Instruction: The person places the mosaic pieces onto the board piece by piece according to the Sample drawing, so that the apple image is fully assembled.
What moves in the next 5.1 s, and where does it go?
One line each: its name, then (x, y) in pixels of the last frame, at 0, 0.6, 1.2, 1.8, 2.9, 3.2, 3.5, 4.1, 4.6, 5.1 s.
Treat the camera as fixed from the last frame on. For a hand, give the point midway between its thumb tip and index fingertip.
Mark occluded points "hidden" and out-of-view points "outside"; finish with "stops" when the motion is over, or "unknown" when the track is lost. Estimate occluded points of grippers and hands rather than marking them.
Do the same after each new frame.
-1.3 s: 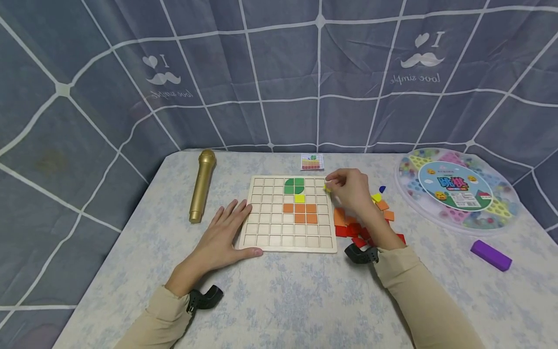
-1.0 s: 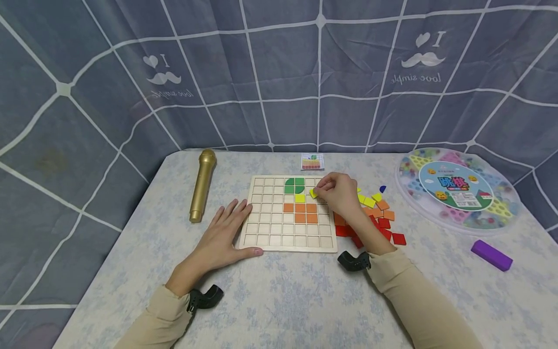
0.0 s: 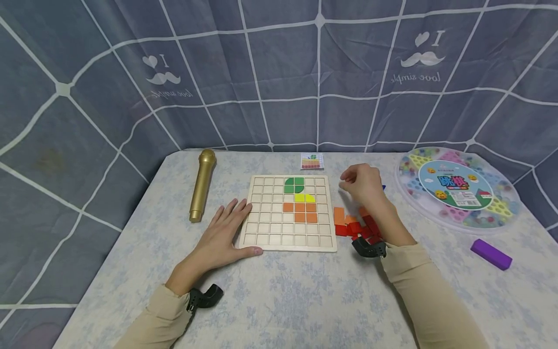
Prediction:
yellow mosaic tile: (354, 189) (351, 188) (321, 183) (298, 196) (288, 198) stops
right hand: (338, 183) (346, 190) (320, 182) (296, 194) (288, 201) (303, 197) (337, 192) (353, 196) (354, 200) (357, 203)

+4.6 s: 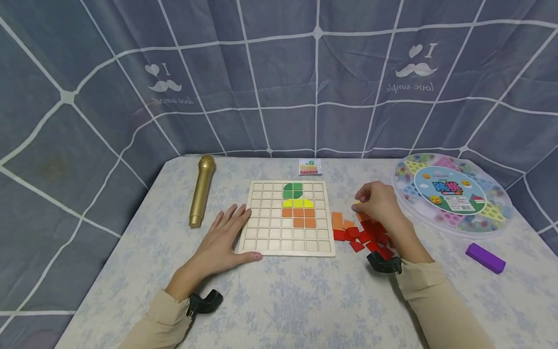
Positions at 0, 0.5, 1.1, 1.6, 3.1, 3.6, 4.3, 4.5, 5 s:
yellow mosaic tile: (358, 204) (358, 205) (355, 205) (352, 197) (304, 198) (277, 200) stops
right hand: (352, 204) (354, 207) (356, 207) (349, 197) (301, 195) (273, 198) (276, 204) (290, 203) (352, 199)

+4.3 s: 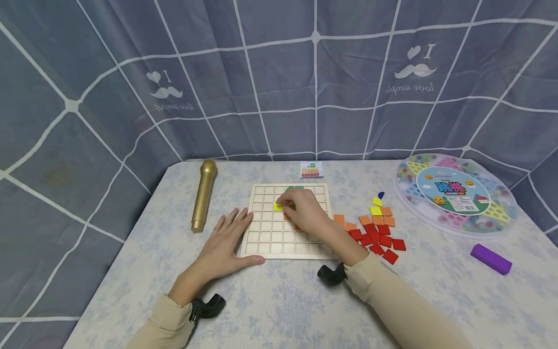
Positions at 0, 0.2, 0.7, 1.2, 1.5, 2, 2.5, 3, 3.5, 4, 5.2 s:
yellow mosaic tile: (376, 210) (376, 210) (375, 209) (373, 208) (373, 208) (368, 208) (331, 200) (273, 202) (267, 206) stops
right hand: (277, 206) (291, 206) (353, 201) (371, 210) (370, 210) (365, 210) (326, 200) (268, 203) (262, 208) (297, 199) (365, 202)

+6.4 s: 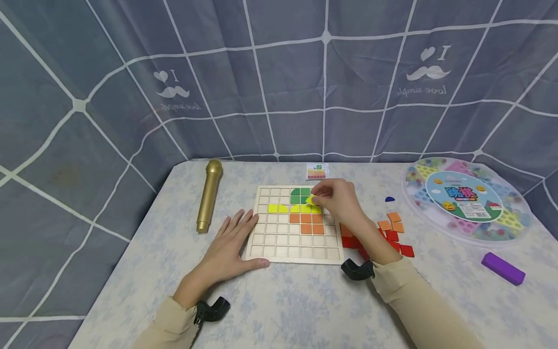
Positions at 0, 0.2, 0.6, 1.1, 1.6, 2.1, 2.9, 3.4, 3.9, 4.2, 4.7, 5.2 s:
yellow mosaic tile: (310, 201) (289, 200) (263, 208) stops
dark blue mosaic piece: (390, 199) (390, 199) (390, 199) (390, 199) (384, 200) (378, 201) (368, 201) (348, 198) (295, 194) (284, 197) (282, 198) (280, 200)
right hand: (310, 197) (288, 197) (260, 202) (284, 198) (373, 192) (377, 200) (365, 201) (346, 198) (291, 195) (280, 197) stops

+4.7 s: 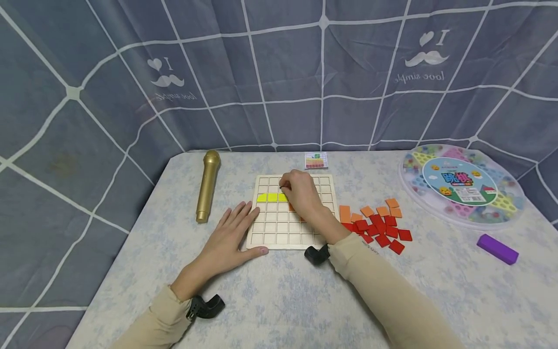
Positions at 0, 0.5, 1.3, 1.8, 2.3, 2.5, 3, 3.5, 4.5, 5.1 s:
orange square tile: (345, 209) (345, 209) (345, 209) (346, 209) (339, 207) (318, 203) (283, 206) stops
orange square tile: (346, 219) (346, 219) (346, 219) (346, 219) (346, 219) (346, 219) (346, 219) (346, 219) (346, 220) (340, 208)
right hand: (278, 188) (277, 189) (336, 196) (342, 213) (335, 206) (315, 202) (280, 202) (284, 207) (340, 221) (335, 209)

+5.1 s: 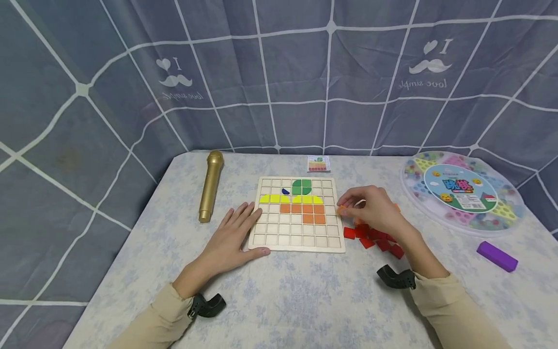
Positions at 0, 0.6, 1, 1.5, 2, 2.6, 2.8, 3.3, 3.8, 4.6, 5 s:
orange square tile: (342, 210) (289, 201) (276, 204) stops
orange square tile: (395, 208) (395, 208) (395, 208) (395, 208) (395, 208) (394, 207) (393, 207) (392, 206) (384, 198) (348, 192) (305, 198)
right hand: (337, 211) (286, 197) (271, 201) (270, 206) (295, 200) (364, 195) (382, 197) (388, 205) (380, 199) (343, 192) (298, 198)

